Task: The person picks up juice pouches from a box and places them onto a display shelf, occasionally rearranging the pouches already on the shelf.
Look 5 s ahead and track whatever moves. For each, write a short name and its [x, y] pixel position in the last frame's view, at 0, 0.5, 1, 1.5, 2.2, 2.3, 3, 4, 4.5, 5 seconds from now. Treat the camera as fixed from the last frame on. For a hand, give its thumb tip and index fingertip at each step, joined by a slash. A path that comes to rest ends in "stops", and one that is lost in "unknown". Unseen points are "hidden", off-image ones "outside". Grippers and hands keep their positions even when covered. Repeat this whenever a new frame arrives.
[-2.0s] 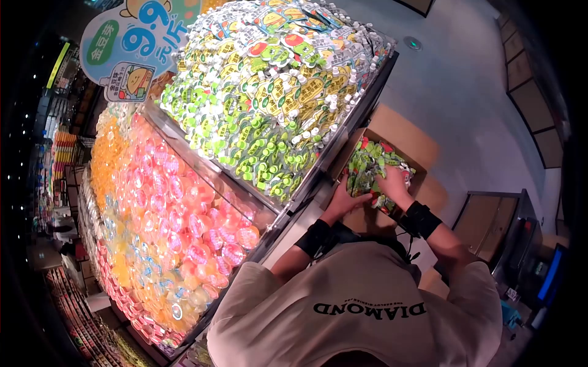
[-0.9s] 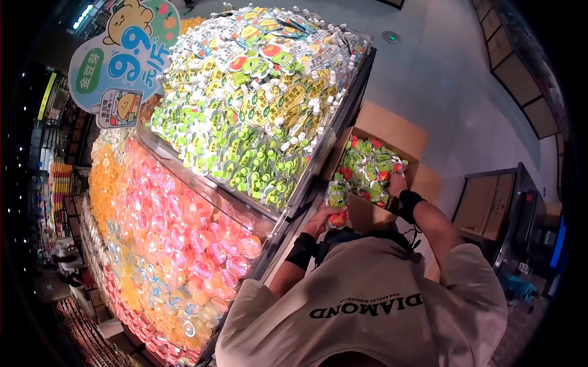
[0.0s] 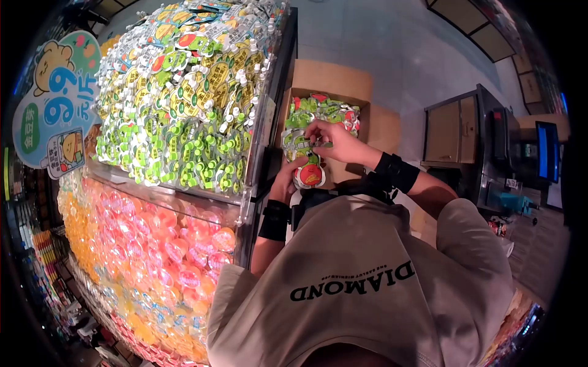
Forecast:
bunch of green juice pouches: [301, 161] [279, 216] [203, 354] [128, 310] [77, 236] [85, 234] [125, 237] hidden hidden [133, 255]
green juice pouch: [310, 165] [260, 204] [193, 257] [131, 307] [46, 138] [68, 117] [446, 115] hidden hidden [59, 128]
left hand: [305, 158]/[307, 144] [284, 224]/[281, 206] [216, 362]/[200, 336] [129, 314]/[125, 293] [65, 225]/[70, 215] [76, 225]/[81, 217] [122, 234]/[133, 215] unknown
right hand: [318, 151]/[310, 137] [340, 171]/[332, 152] [338, 158]/[332, 153] [178, 277]/[185, 262] [34, 141]/[38, 129] [59, 116]/[62, 107] [465, 106]/[465, 93] unknown

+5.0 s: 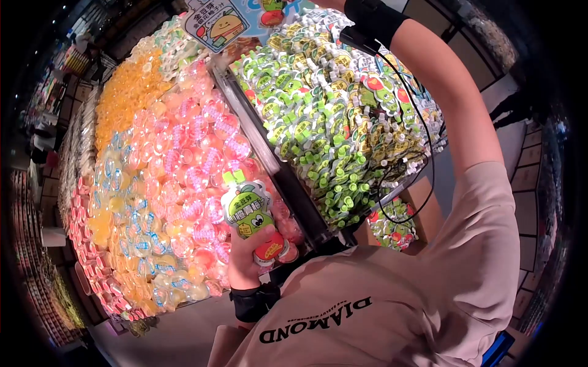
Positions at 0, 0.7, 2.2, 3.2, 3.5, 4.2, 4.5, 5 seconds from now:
bunch of green juice pouches: [254, 221] [237, 198] [241, 194] [234, 190] [238, 194] [219, 193] [225, 186] [237, 160]
green juice pouch: [272, 9] [247, 41] [244, 50] hidden hidden hidden hidden hidden
green juice pouch: hidden hidden hidden hidden hidden [225, 196] [233, 184] [252, 148]
left hand: [270, 226]/[267, 201] [256, 200]/[248, 184] [257, 198]/[248, 183] [253, 192]/[250, 180] [252, 195]/[247, 180] [222, 194]/[233, 180] [218, 182]/[234, 165] [253, 152]/[242, 143]
right hand: outside [243, 40]/[248, 36] [248, 51]/[249, 50] [246, 55]/[249, 55] [244, 57]/[246, 60] [260, 51]/[259, 50] [226, 65]/[234, 68] [245, 150]/[251, 138]

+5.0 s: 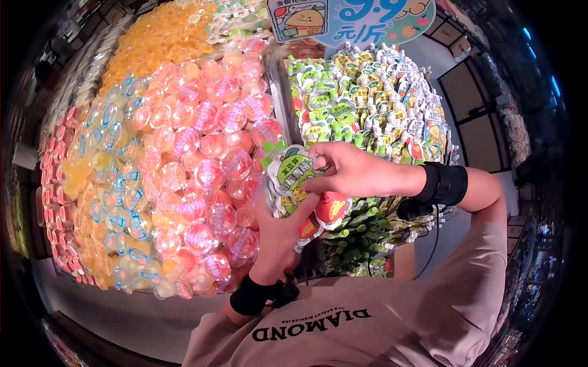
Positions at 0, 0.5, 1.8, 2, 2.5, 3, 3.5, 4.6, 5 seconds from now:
bunch of green juice pouches: [288, 191] [274, 190] [260, 196] [261, 195] [261, 200] hidden hidden hidden hidden
green juice pouch: [308, 183] [320, 43] [314, 56] [310, 65] hidden hidden hidden hidden hidden
green juice pouch: hidden [276, 190] [262, 195] [264, 193] [265, 195] [301, 147] [309, 45] hidden hidden
green juice pouch: hidden hidden hidden hidden hidden [271, 205] [258, 205] [271, 204] [291, 170]
left hand: [314, 193]/[299, 173] [291, 187]/[288, 178] [276, 195]/[272, 184] [277, 195]/[274, 184] [260, 193]/[271, 173] [275, 186]/[281, 179] [263, 187]/[276, 186] [254, 183]/[274, 170] [274, 178]/[277, 150]
right hand: [306, 187]/[318, 176] [326, 48]/[331, 44] [309, 57]/[317, 54] [314, 59]/[314, 59] [323, 57]/[323, 53] [293, 135]/[286, 130] [308, 43]/[314, 40] [314, 58]/[317, 66] [302, 182]/[292, 168]

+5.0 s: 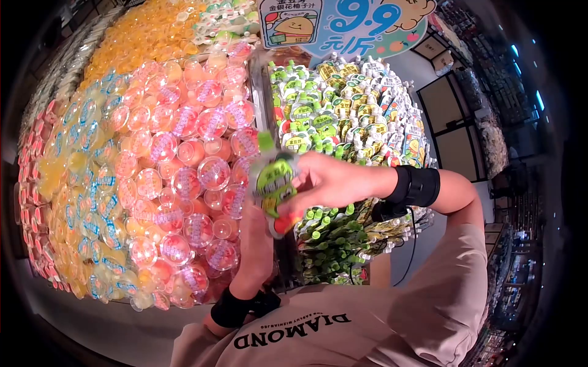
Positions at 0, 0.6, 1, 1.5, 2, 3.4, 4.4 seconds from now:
green juice pouch: [276, 186] [316, 56] [312, 63] hidden hidden hidden hidden
bunch of green juice pouches: hidden hidden hidden hidden [402, 175] [397, 174] [416, 204]
left hand: [259, 195]/[261, 164] [228, 195]/[257, 189] [236, 190]/[263, 187] [239, 193]/[261, 192] [264, 209]/[279, 210] [404, 182]/[393, 166] [421, 182]/[423, 188]
right hand: [287, 199]/[277, 184] [314, 58]/[321, 59] [308, 66]/[316, 68] [317, 77]/[320, 78] [417, 100]/[418, 103] [395, 174]/[414, 168] [433, 202]/[431, 182]

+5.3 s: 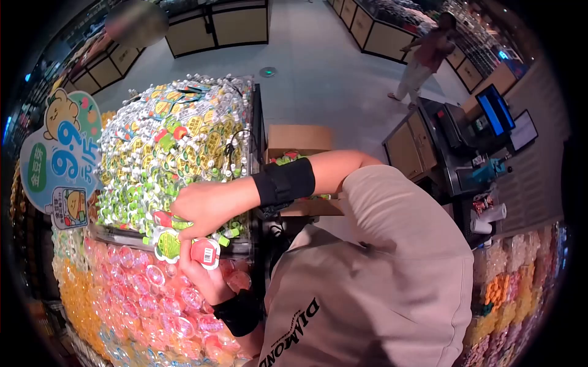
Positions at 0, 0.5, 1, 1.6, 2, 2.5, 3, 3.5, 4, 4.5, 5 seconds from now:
bunch of green juice pouches: [187, 248] [210, 284] [201, 294] [177, 287] [155, 282] [150, 278] [151, 274] [144, 274] [146, 274] [142, 280] [142, 280]
green juice pouch: [175, 221] [223, 273] [207, 291] [168, 279] [79, 200] [92, 199] [106, 196] hidden hidden hidden hidden
green juice pouch: hidden hidden hidden hidden hidden hidden hidden [145, 254] [145, 253] [76, 208] [93, 210]
left hand: [183, 234]/[187, 227] [220, 279]/[209, 265] [202, 287]/[201, 276] [172, 277]/[171, 269] [154, 272]/[152, 266] [157, 270]/[155, 265] [157, 267]/[156, 263] [144, 264]/[143, 261] [142, 268]/[142, 261] stops
right hand: [185, 232]/[192, 212] [218, 265]/[209, 261] [213, 275]/[205, 281] [172, 260]/[166, 275] [76, 200]/[76, 196] [89, 199]/[88, 196] [109, 190]/[108, 191] [108, 240]/[115, 236] [145, 241]/[142, 250] [76, 206]/[74, 202] [92, 210]/[92, 205]

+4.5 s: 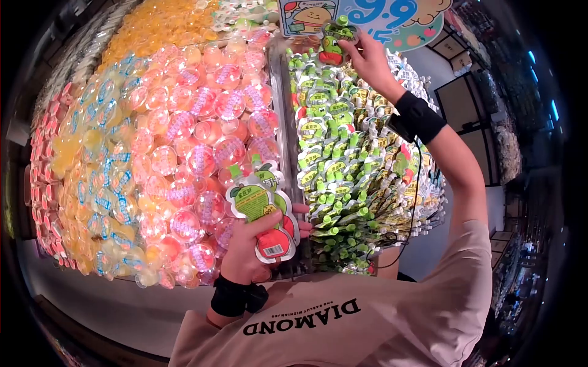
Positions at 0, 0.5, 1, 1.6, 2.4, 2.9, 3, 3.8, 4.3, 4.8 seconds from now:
bunch of green juice pouches: [264, 211] [258, 200] [256, 194] [257, 195] [254, 195] [251, 194] [253, 194] [248, 195] [279, 199] [266, 186]
green juice pouch: [336, 41] [304, 43] [290, 45] [293, 47] [298, 51] [292, 49] [293, 50] hidden hidden hidden
green juice pouch: [261, 217] [255, 204] [253, 197] [255, 198] [251, 199] [249, 198] [251, 198] [247, 200] [282, 205] [300, 190]
left hand: [276, 209]/[290, 198] [275, 200]/[287, 192] [273, 194]/[284, 188] [275, 194]/[284, 189] [269, 192]/[277, 185] [267, 191]/[276, 184] [270, 191]/[279, 184] [236, 181]/[272, 181] [281, 188]/[284, 178] [281, 190]/[264, 165]
right hand: [341, 42]/[344, 38] [305, 43]/[310, 41] [297, 51]/[304, 48] [300, 53]/[304, 49] [314, 52]/[309, 50] [291, 52]/[302, 53] [296, 54]/[304, 54] [308, 48]/[311, 46] [295, 193]/[298, 167] [310, 160]/[320, 165]

